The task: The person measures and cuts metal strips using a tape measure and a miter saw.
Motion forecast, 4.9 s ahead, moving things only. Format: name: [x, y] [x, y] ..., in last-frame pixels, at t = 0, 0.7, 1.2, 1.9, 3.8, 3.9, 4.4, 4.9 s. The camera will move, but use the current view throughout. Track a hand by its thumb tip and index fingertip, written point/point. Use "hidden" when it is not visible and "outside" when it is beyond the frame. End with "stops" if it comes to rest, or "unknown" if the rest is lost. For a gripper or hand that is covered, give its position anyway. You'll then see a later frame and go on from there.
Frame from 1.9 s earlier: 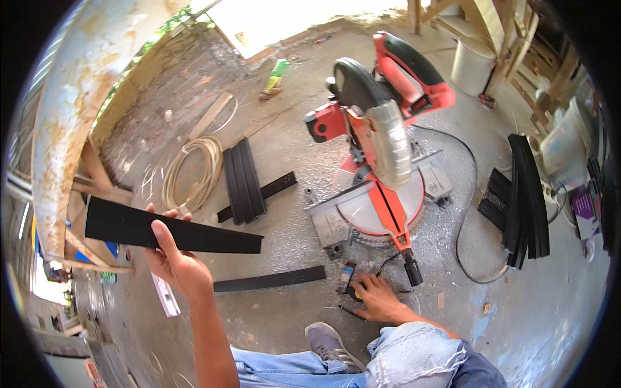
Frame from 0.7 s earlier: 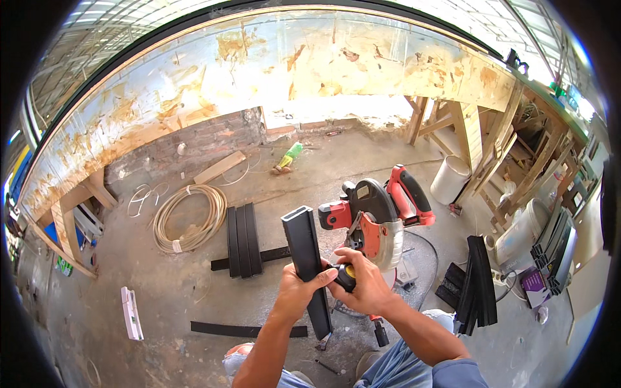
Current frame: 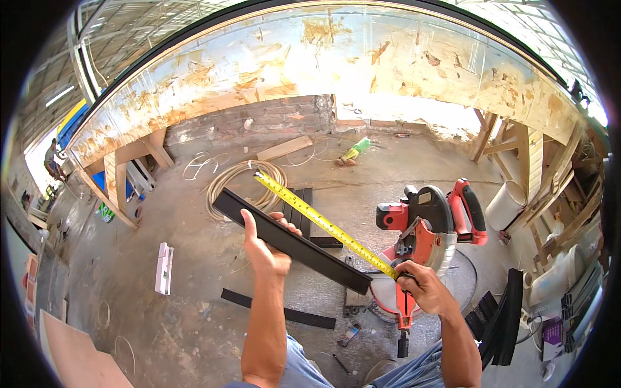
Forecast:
short black metal strip: [293, 244] [305, 247] [272, 244] [268, 244] [251, 224] [252, 225] [313, 235] [329, 223]
black and yellow tape measure: [406, 279] [391, 288] [407, 273] [409, 270] [363, 344] stops
left hand: [240, 212]/[277, 215] [252, 220]/[300, 218] [200, 221]/[234, 210] [198, 219]/[229, 212] [245, 210]/[257, 211] [247, 210]/[259, 211] [235, 221]/[237, 224] [217, 233]/[224, 231]
right hand: [400, 282]/[398, 274] [385, 290]/[383, 281] [394, 279]/[395, 264] [391, 278]/[394, 260] [347, 337]/[344, 325] [338, 331]/[337, 317] [320, 250]/[326, 246] [329, 228]/[334, 227]

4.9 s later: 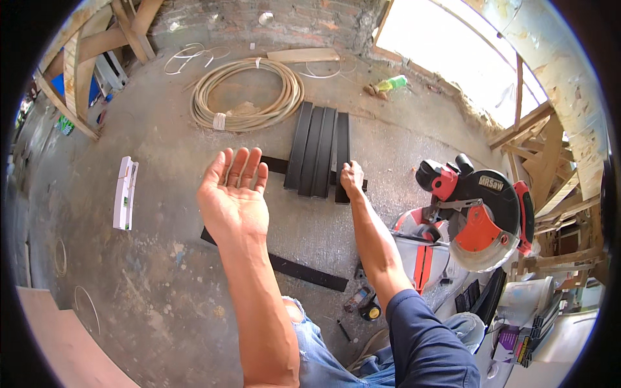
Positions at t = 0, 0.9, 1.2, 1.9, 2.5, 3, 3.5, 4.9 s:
left hand: [216, 157]/[227, 152] [226, 177]/[213, 178] outside/[136, 9] outside outside/[128, 24] outside/[123, 5] stops

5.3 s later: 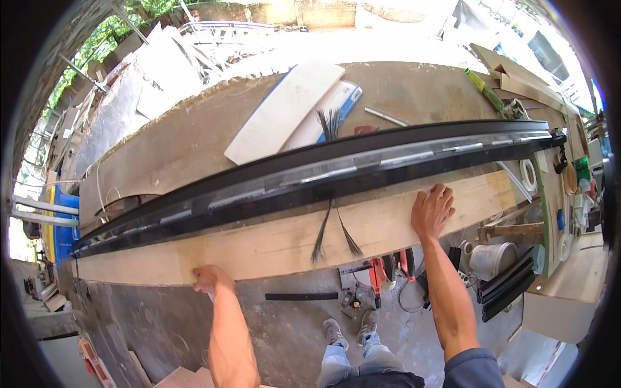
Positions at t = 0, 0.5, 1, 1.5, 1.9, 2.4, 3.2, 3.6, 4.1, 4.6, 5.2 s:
black and yellow tape measure: [355, 305] [355, 305] [355, 305] [354, 301] [350, 299] [338, 278] [359, 284] [350, 294] stops
left hand: [193, 269]/[202, 282] [204, 256]/[194, 250] [287, 314]/[295, 315] [335, 290]/[339, 288] [339, 270]/[340, 269] [320, 268]/[323, 270] [258, 279]/[258, 279] [264, 290]/[259, 287] [263, 291]/[256, 288] stops
right hand: [425, 193]/[435, 190] [444, 179]/[452, 174] [365, 311]/[364, 308] [357, 308]/[351, 303] [351, 303]/[349, 296] [332, 282]/[336, 273] [355, 289]/[353, 281] [348, 297]/[347, 292] stops

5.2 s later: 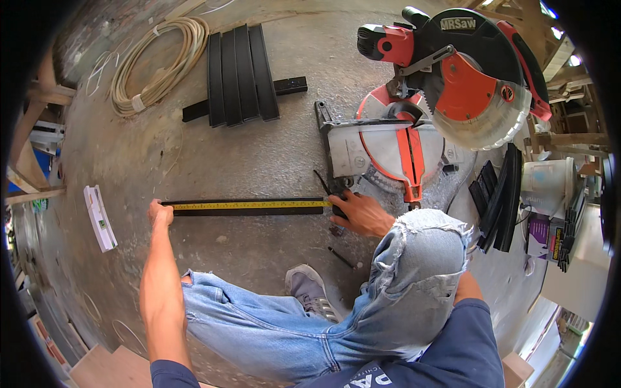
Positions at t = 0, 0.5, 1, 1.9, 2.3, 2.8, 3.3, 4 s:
black and yellow tape measure: [340, 208] [337, 208] [338, 208] [337, 207] [337, 208] [385, 177] [450, 204] [452, 208]
short black metal strip: [243, 207] [243, 207] [243, 207] [243, 207] [243, 207] [213, 198] [215, 216] [223, 223]
left hand: [168, 209]/[160, 202] [170, 208]/[160, 206] [172, 206]/[163, 208] [170, 205]/[157, 196] [260, 225]/[267, 198] [246, 213]/[238, 175] [261, 223]/[210, 190] [263, 225]/[216, 200]
right hand: [334, 220]/[332, 198] [333, 220]/[330, 199] [332, 219]/[331, 201] [331, 217]/[331, 199] [333, 217]/[331, 199] [375, 201]/[363, 165] [434, 227]/[433, 171] [438, 233]/[438, 180]

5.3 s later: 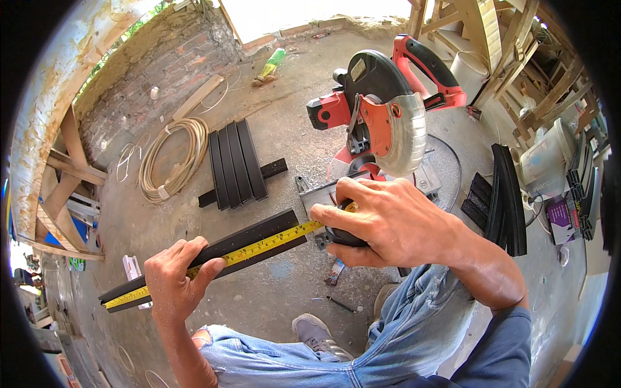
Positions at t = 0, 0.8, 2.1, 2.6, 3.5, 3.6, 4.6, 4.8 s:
black and yellow tape measure: [345, 227] [327, 238] [359, 289] stops
short black metal strip: [204, 262] [226, 266] [200, 287] [205, 272] [239, 251] [240, 249] [196, 238] [196, 238]
left hand: [224, 259]/[204, 248] [273, 274]/[260, 237] [248, 292]/[251, 246] [240, 281]/[243, 245] [259, 250]/[261, 227] [262, 256]/[263, 227] [153, 347]/[150, 339] [165, 373]/[166, 368]
right hand: [340, 249]/[323, 209] [330, 252]/[313, 233] [361, 299]/[356, 294] [360, 303]/[352, 285] [404, 306]/[400, 287] [412, 305]/[410, 287] [520, 299]/[514, 294] [553, 275]/[545, 280]

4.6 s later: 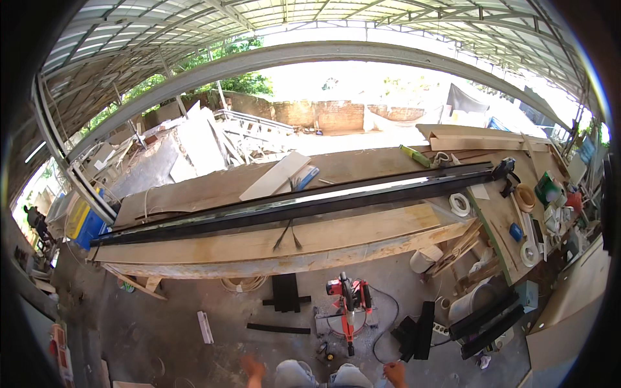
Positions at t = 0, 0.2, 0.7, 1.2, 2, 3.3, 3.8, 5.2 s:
long black metal strip: [291, 213] [291, 213] [291, 213] [281, 214] [302, 217] [287, 282] [269, 325] [290, 361]
left hand: [257, 360]/[255, 358] [252, 371]/[251, 369] [241, 357]/[243, 356] [200, 230]/[205, 234] [217, 219]/[218, 224] [128, 264]/[135, 261] [126, 316]/[134, 311] [215, 361]/[218, 362]
right hand: [381, 370]/[382, 369] [387, 365]/[387, 366] [356, 364]/[357, 365] [353, 385]/[354, 386] outside [366, 284]/[373, 262] [309, 334]/[314, 323] [366, 360]/[373, 348]

